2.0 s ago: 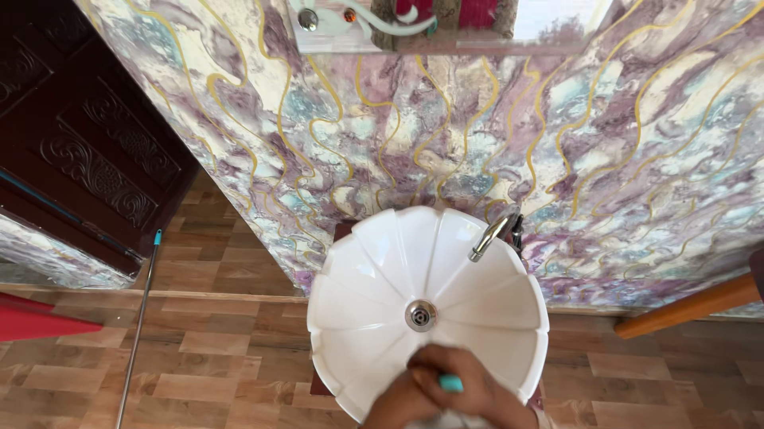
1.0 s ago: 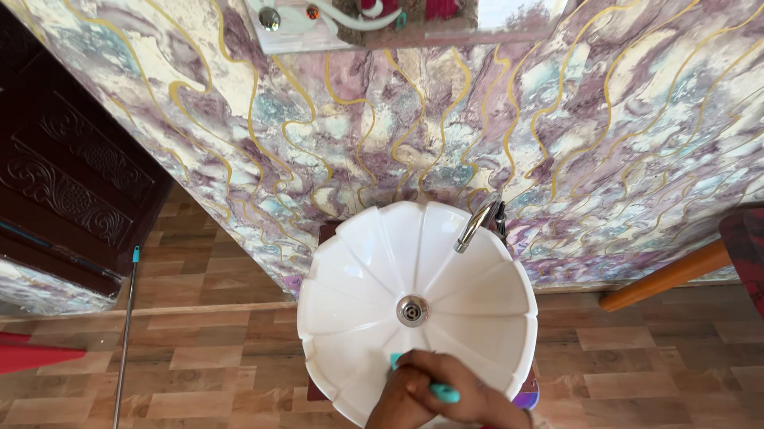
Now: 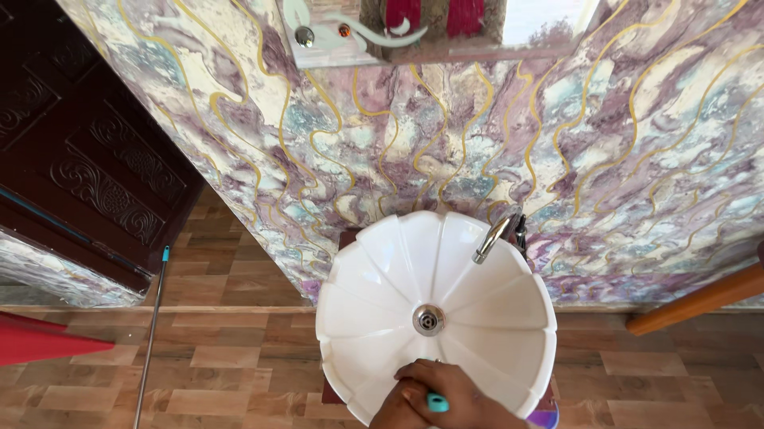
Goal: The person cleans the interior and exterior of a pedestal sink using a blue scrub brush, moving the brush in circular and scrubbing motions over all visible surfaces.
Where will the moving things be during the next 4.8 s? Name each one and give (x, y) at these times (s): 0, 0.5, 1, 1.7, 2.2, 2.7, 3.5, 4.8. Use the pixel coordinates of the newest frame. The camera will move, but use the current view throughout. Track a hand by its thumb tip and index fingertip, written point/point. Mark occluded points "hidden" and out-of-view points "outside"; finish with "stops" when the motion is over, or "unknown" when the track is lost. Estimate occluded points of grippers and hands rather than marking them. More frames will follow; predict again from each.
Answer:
blue scrub brush: (434, 397) (430, 369) (438, 372) (450, 367) (450, 376) (461, 365) (436, 325) (387, 340)
left hand: (437, 391)/(432, 374) (437, 380)/(435, 362) (444, 376)/(443, 366) (455, 377)/(454, 367) (454, 377)/(455, 364) (461, 378)/(462, 365) (451, 355)/(458, 339) (389, 368)/(407, 356)
right hand: (409, 393)/(403, 376) (413, 381)/(407, 362) (420, 384)/(415, 364) (426, 374)/(423, 362) (439, 382)/(432, 364) (439, 374)/(442, 358) (425, 348)/(423, 320) (357, 338)/(372, 313)

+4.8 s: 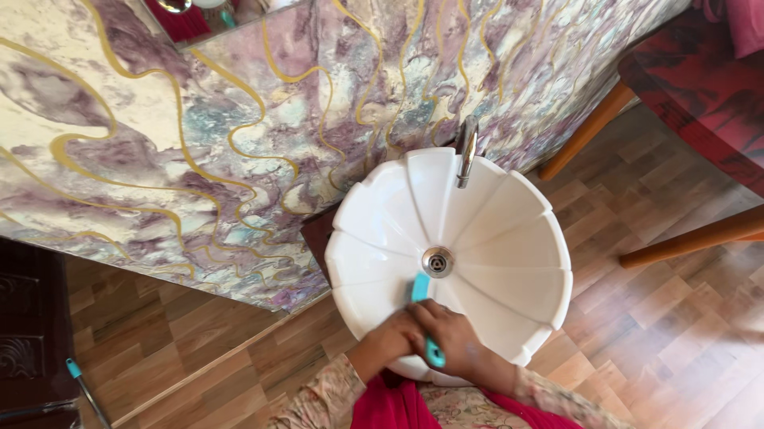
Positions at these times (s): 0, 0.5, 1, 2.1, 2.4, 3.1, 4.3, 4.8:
blue scrub brush: (425, 319) (402, 296) (404, 272) (399, 246) (386, 283) (373, 253) (378, 254) (386, 287)
left hand: (431, 343)/(440, 323) (415, 327)/(420, 304) (415, 298)/(421, 283) (410, 285)/(417, 262) (391, 318)/(397, 300) (374, 293)/(381, 273) (371, 307)/(387, 285) (375, 306)/(383, 302)
right hand: (411, 334)/(410, 303) (393, 327)/(392, 288) (396, 310)/(393, 273) (388, 293)/(385, 256) (373, 313)/(374, 270) (344, 289)/(352, 249) (344, 284)/(358, 247) (348, 286)/(366, 264)

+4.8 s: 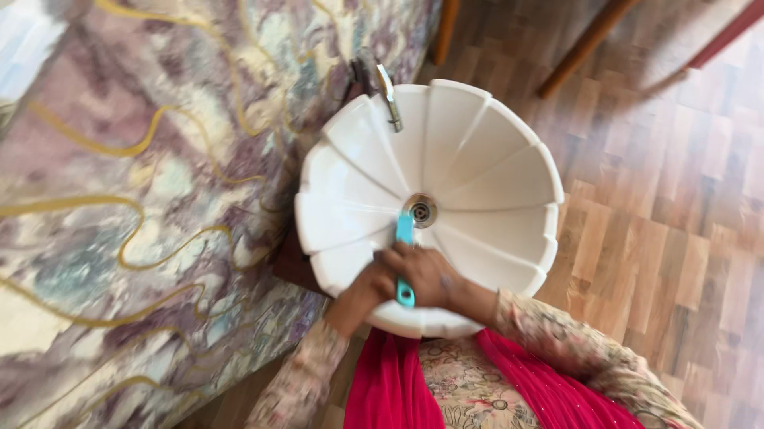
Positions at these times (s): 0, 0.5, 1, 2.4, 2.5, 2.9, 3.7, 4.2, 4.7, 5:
blue scrub brush: (405, 256) (411, 275) (409, 298) (389, 259) (376, 274) (390, 222) (392, 246) (397, 235) (429, 229) (438, 202)
left hand: (401, 278)/(405, 268) (405, 294)/(415, 285) (409, 294)/(414, 278) (396, 281)/(401, 267) (393, 289)/(400, 275) (403, 246)/(408, 235) (407, 277)/(406, 274) (403, 255)/(408, 249) (436, 240)/(435, 238) (444, 237)/(446, 233)
right hand: (380, 285)/(379, 252) (385, 299)/(388, 272) (401, 299)/(392, 277) (370, 279)/(370, 248) (364, 290)/(362, 260) (373, 254)/(385, 222) (418, 316)/(414, 286) (407, 293)/(406, 261) (425, 285)/(430, 259) (437, 270)/(440, 243)

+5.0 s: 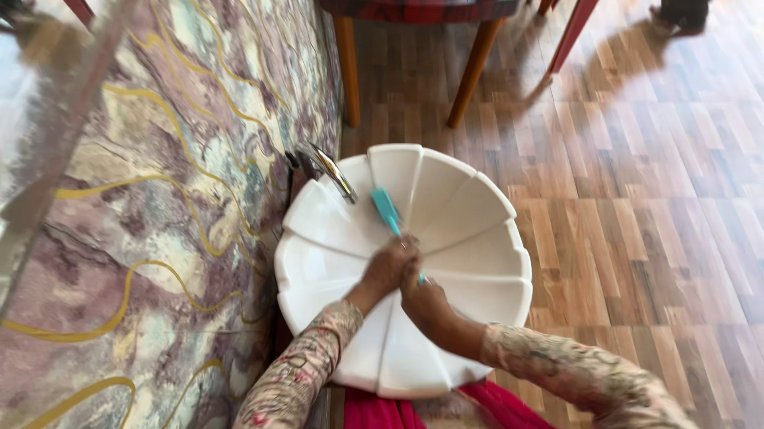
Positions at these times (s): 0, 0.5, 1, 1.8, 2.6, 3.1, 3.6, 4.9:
blue scrub brush: (399, 235) (458, 249) (488, 265) (441, 285) (420, 305) (402, 318) (396, 306) (387, 330)
left hand: (417, 265)/(417, 260) (463, 267)/(464, 272) (484, 272)/(487, 277) (461, 299)/(460, 283) (433, 332)/(434, 313) (422, 339)/(422, 315) (420, 331)/(420, 313) (403, 343)/(409, 316)
right hand: (422, 298)/(415, 272) (464, 307)/(462, 276) (474, 317)/(477, 283) (433, 289)/(443, 288) (418, 351)/(398, 317) (402, 375)/(378, 331) (410, 359)/(375, 322) (401, 366)/(367, 338)

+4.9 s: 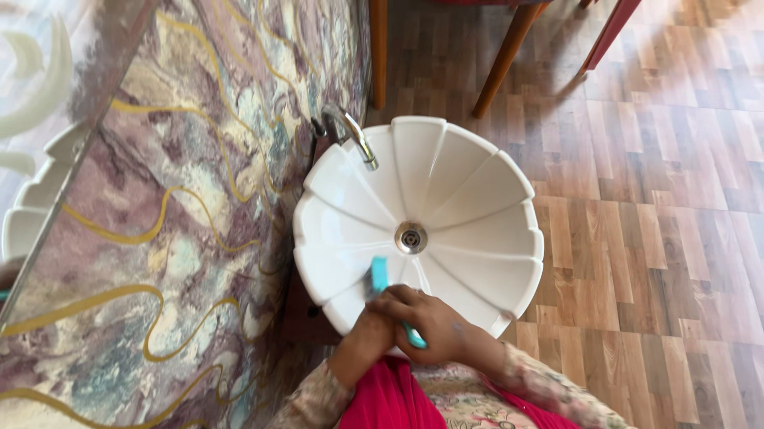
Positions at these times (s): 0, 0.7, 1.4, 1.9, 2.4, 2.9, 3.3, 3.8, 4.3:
blue scrub brush: (394, 302) (415, 284) (449, 294) (457, 271) (436, 234) (426, 216) (408, 242) (392, 220) (384, 200)
left hand: (408, 319)/(415, 294) (431, 311)/(434, 288) (450, 321)/(450, 299) (461, 291)/(462, 285) (439, 259)/(442, 242) (430, 249)/(433, 232) (416, 266)/(417, 253) (407, 244)/(404, 232) (402, 229)/(397, 215)
right hand: (405, 329)/(375, 300) (419, 311)/(396, 289) (431, 329)/(420, 307) (437, 310)/(426, 288) (425, 289)/(407, 258) (415, 275)/(399, 246) (404, 291)/(386, 258) (400, 271)/(376, 250) (394, 252)/(370, 231)

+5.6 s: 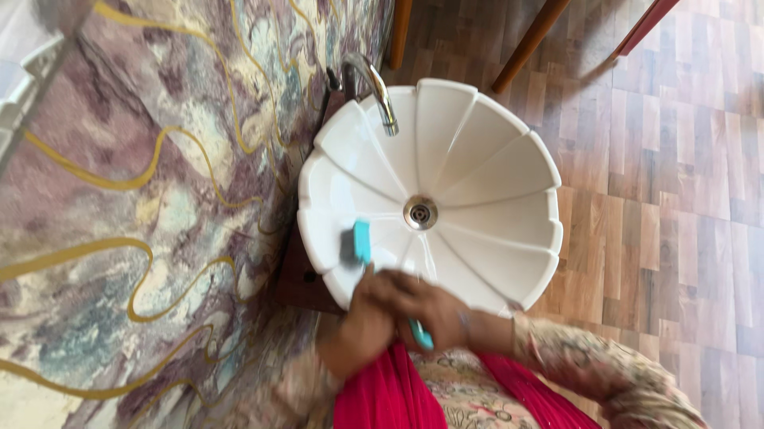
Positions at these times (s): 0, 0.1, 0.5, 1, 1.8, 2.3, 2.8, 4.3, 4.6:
blue scrub brush: (384, 284) (385, 241) (417, 291) (424, 281) (449, 292) (435, 297) (419, 312) (463, 245) (437, 227)
left hand: (396, 290)/(395, 278) (399, 260)/(399, 247) (423, 310)/(425, 286) (434, 296)/(438, 281) (442, 303)/(450, 284) (431, 303)/(438, 289) (426, 318)/(434, 300) (462, 272)/(470, 249) (441, 262)/(451, 242)
right hand: (400, 316)/(369, 280) (394, 285)/(367, 252) (410, 317)/(385, 284) (422, 312)/(403, 281) (430, 300)/(421, 286) (427, 300)/(416, 281) (422, 329)/(405, 299) (427, 286)/(427, 259) (413, 274)/(404, 240)

